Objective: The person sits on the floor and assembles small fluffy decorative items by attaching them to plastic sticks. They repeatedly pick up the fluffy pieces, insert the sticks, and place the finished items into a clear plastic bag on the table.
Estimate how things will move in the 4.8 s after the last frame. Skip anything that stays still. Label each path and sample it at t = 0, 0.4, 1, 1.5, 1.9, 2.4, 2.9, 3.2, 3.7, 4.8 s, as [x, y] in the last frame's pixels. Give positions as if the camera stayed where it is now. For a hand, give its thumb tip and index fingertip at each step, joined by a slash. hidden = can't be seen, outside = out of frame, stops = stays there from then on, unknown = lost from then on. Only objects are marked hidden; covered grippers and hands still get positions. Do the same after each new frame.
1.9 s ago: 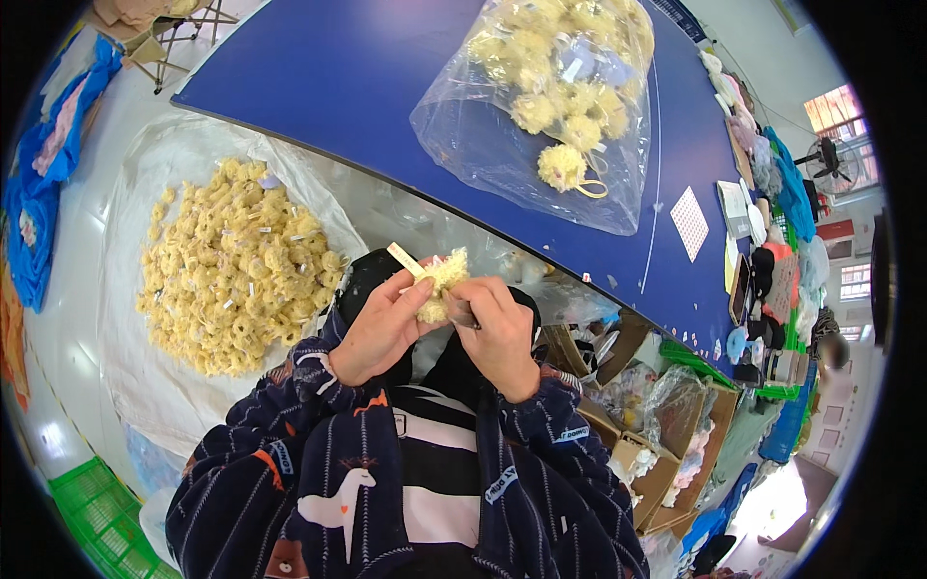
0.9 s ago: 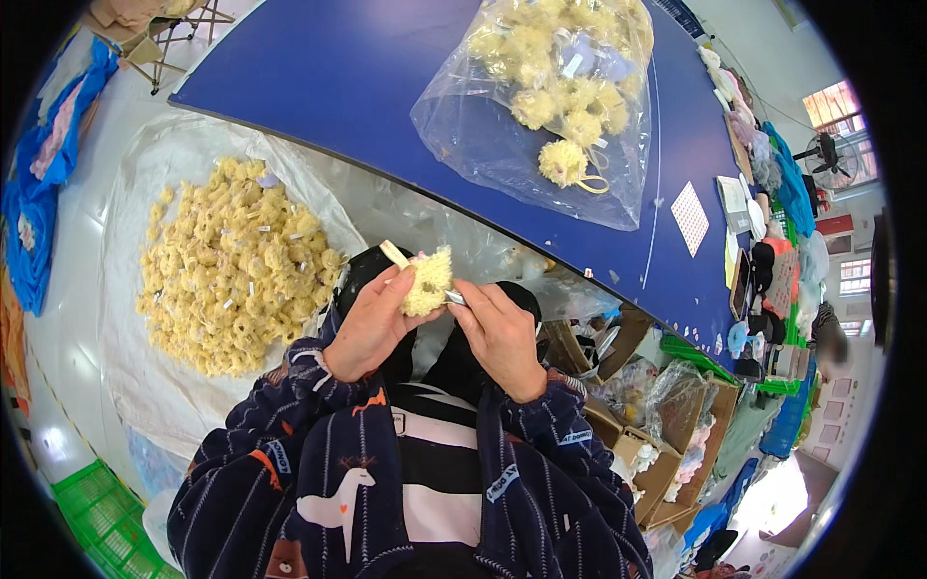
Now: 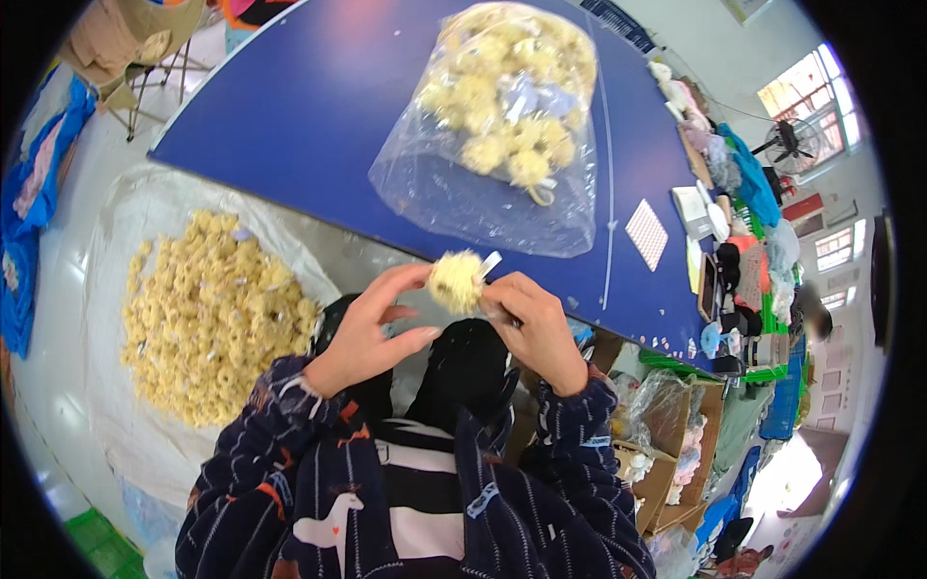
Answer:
yellow fluffy plush charm: [456, 281] [414, 325] [419, 337] [417, 341] [410, 348] [409, 349] [343, 329] hidden hidden hidden
yellow fluffy plush charm: [527, 169] [527, 169] [527, 169] [527, 169] [527, 169] [527, 169] [527, 169] [531, 165] [432, 336] [403, 347]
small metal thread snips: [507, 314] [460, 355] [458, 355] [470, 356] [471, 354] [465, 349] [464, 307] hidden hidden [441, 363]
left hand: [431, 326]/[431, 274] [417, 335]/[422, 303] [396, 335]/[402, 320] [398, 358]/[394, 331] [394, 361]/[391, 333] [396, 363]/[385, 342] [331, 331]/[336, 306] [233, 319]/[221, 294] [439, 355]/[438, 307] [406, 357]/[407, 328]
right hand: [492, 312]/[490, 298] [431, 356]/[448, 327] [429, 350]/[440, 330] [441, 356]/[444, 350] [441, 356]/[442, 352] [444, 349]/[437, 350] [440, 296]/[442, 284] [532, 190]/[543, 175] [465, 341]/[462, 324] [417, 364]/[429, 343]

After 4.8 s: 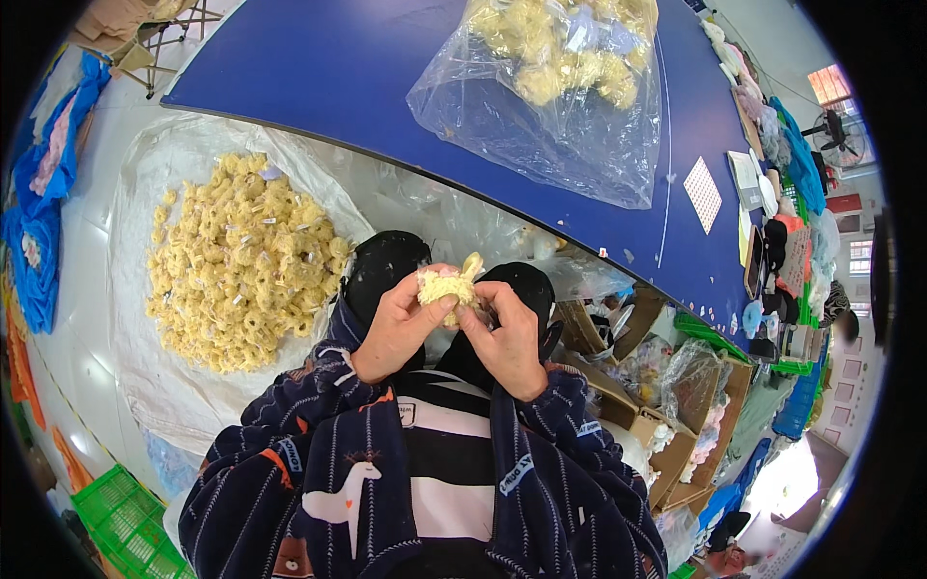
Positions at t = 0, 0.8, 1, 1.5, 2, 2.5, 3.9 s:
yellow fluffy plush charm: [446, 292] [460, 327] [359, 280] hidden hidden hidden hidden
yellow fluffy plush charm: [539, 83] [539, 83] [539, 83] [542, 84] [512, 124] [448, 281] [436, 292]
small metal thread snips: [485, 313] [526, 264] [536, 251] [533, 185] [528, 129] [517, 306] [491, 317]
left hand: [447, 303]/[451, 271] [457, 340]/[474, 325] [365, 295]/[366, 260] [417, 298]/[418, 262] [445, 275]/[458, 246] [441, 296]/[441, 252] [442, 311]/[451, 281]
right hand: [459, 312]/[474, 290] [471, 311]/[475, 308] [511, 238]/[514, 228] [523, 108]/[545, 80] [496, 140]/[519, 121] [484, 300]/[477, 292] [459, 301]/[463, 292]

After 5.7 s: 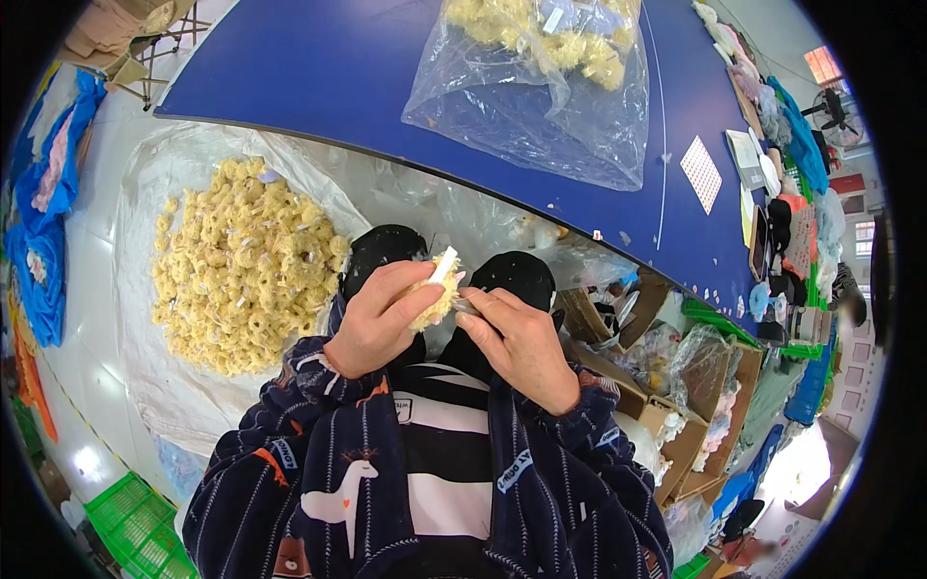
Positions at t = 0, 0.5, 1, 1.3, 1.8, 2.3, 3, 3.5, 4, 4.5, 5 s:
yellow fluffy plush charm: [436, 294] [432, 288] [299, 242] hidden hidden hidden hidden hidden hidden hidden hidden
yellow fluffy plush charm: hidden hidden hidden hidden [524, 127] [461, 231] [428, 240] [443, 265] [428, 279] [293, 260] [251, 249]
yellow fluffy plush charm: hidden hidden hidden hidden [494, 90] [471, 179] [504, 112] [504, 112] [504, 112] [504, 112] [496, 123]
small metal thread snips: [466, 305] [496, 290] [501, 188] [518, 169] [541, 142] hidden hidden hidden hidden [553, 214] [512, 133]
left hand: [428, 307]/[440, 287] [428, 300]/[433, 264] [303, 267]/[297, 231] [309, 262]/[288, 220] [434, 287]/[443, 257] [469, 243]/[474, 220] [425, 250]/[432, 210] [407, 247]/[440, 232] [431, 293]/[430, 240] [291, 276]/[292, 245] [263, 249]/[235, 218]
right hand: [464, 322]/[467, 298] [480, 290]/[477, 270] [496, 187]/[505, 167] [540, 64]/[577, 40] [522, 150]/[549, 117] [501, 248]/[509, 222] [468, 255]/[482, 209] [452, 284]/[466, 244] [486, 272]/[496, 274] [526, 202]/[535, 192] [496, 139]/[519, 105]

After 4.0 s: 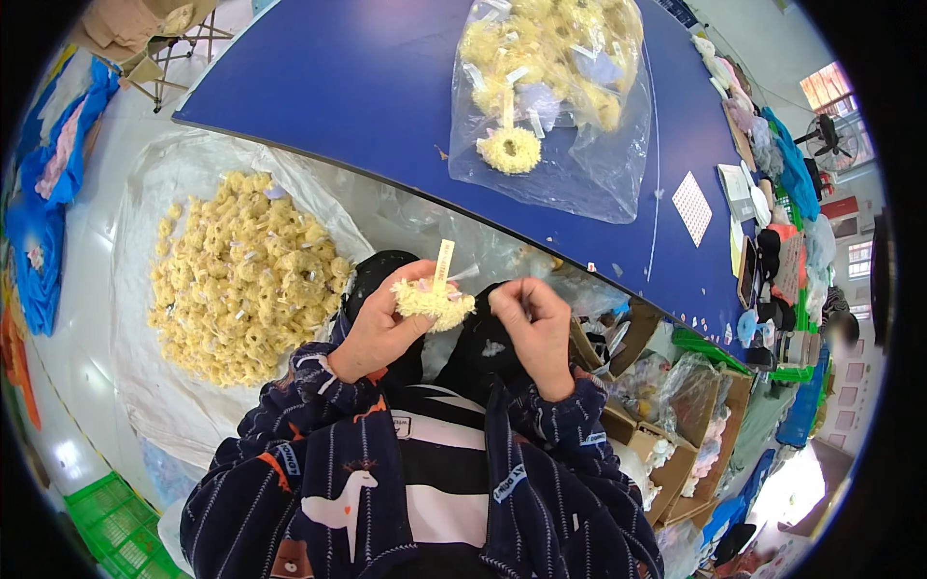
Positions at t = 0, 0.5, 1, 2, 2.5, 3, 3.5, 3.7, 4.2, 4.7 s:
yellow fluffy plush charm: [433, 303] [301, 277] [261, 263] hidden hidden hidden hidden hidden hidden hidden
yellow fluffy plush charm: [510, 149] [510, 149] [503, 159] [440, 312] [417, 307] hidden hidden hidden hidden hidden
purple plush charm: [539, 104] [539, 104] [539, 104] [539, 104] [539, 104] [539, 111] [462, 290] [448, 295] [432, 302] [249, 263]
small metal thread snips: hidden [552, 246] [517, 169] [498, 325] [455, 316] [543, 145] [539, 285] [497, 324] [472, 322] [492, 315]
left hand: [436, 316]/[437, 265] [299, 292]/[301, 263] [271, 264]/[247, 231] [441, 326]/[447, 289] [418, 320]/[419, 285] [300, 282]/[291, 253] [452, 303]/[452, 260] [449, 311]/[447, 271] [443, 309]/[444, 285] [274, 274]/[248, 244]
right hand: [488, 298]/[497, 300] [528, 234]/[536, 225] [502, 174]/[524, 142] [464, 319]/[476, 310] [451, 321]/[451, 298] [530, 137]/[543, 144] [514, 290]/[502, 286] [463, 326]/[473, 289] [445, 321]/[458, 300] [489, 113]/[511, 97]

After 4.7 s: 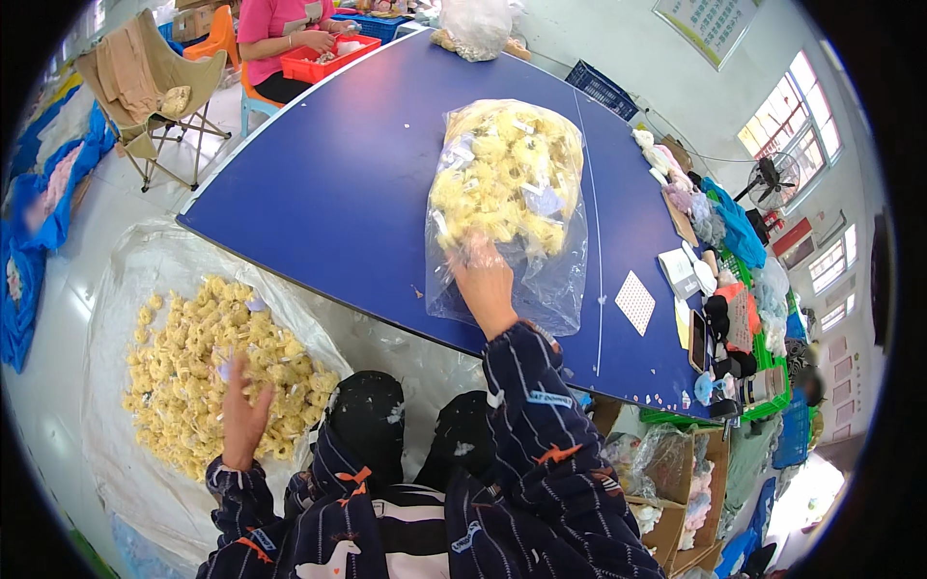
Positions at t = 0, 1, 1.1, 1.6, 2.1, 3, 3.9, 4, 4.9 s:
yellow fluffy plush charm: [458, 236] [427, 387] [436, 394] [401, 408] hidden hidden hidden hidden hidden
yellow fluffy plush charm: hidden [483, 232] [483, 232] [483, 232] [490, 230] [432, 398] [423, 410] [423, 412] hidden
small metal thread snips: [465, 421] [498, 405] [476, 412] [446, 423] [519, 261] hidden [460, 430] [463, 431] hidden
left hand: [267, 385]/[243, 355] [425, 396]/[424, 365] [426, 403]/[426, 373] [410, 406]/[414, 397] [229, 369]/[199, 339] [439, 418]/[432, 378] [421, 422]/[417, 384] [421, 425]/[423, 393] [342, 387]/[338, 360]
right hand: [454, 251]/[472, 235] [473, 403]/[477, 383] [450, 416]/[458, 391] [424, 427]/[433, 417] [482, 268]/[490, 241] [476, 410]/[478, 390] [432, 432]/[437, 405] [434, 434]/[440, 409] [506, 230]/[528, 208]

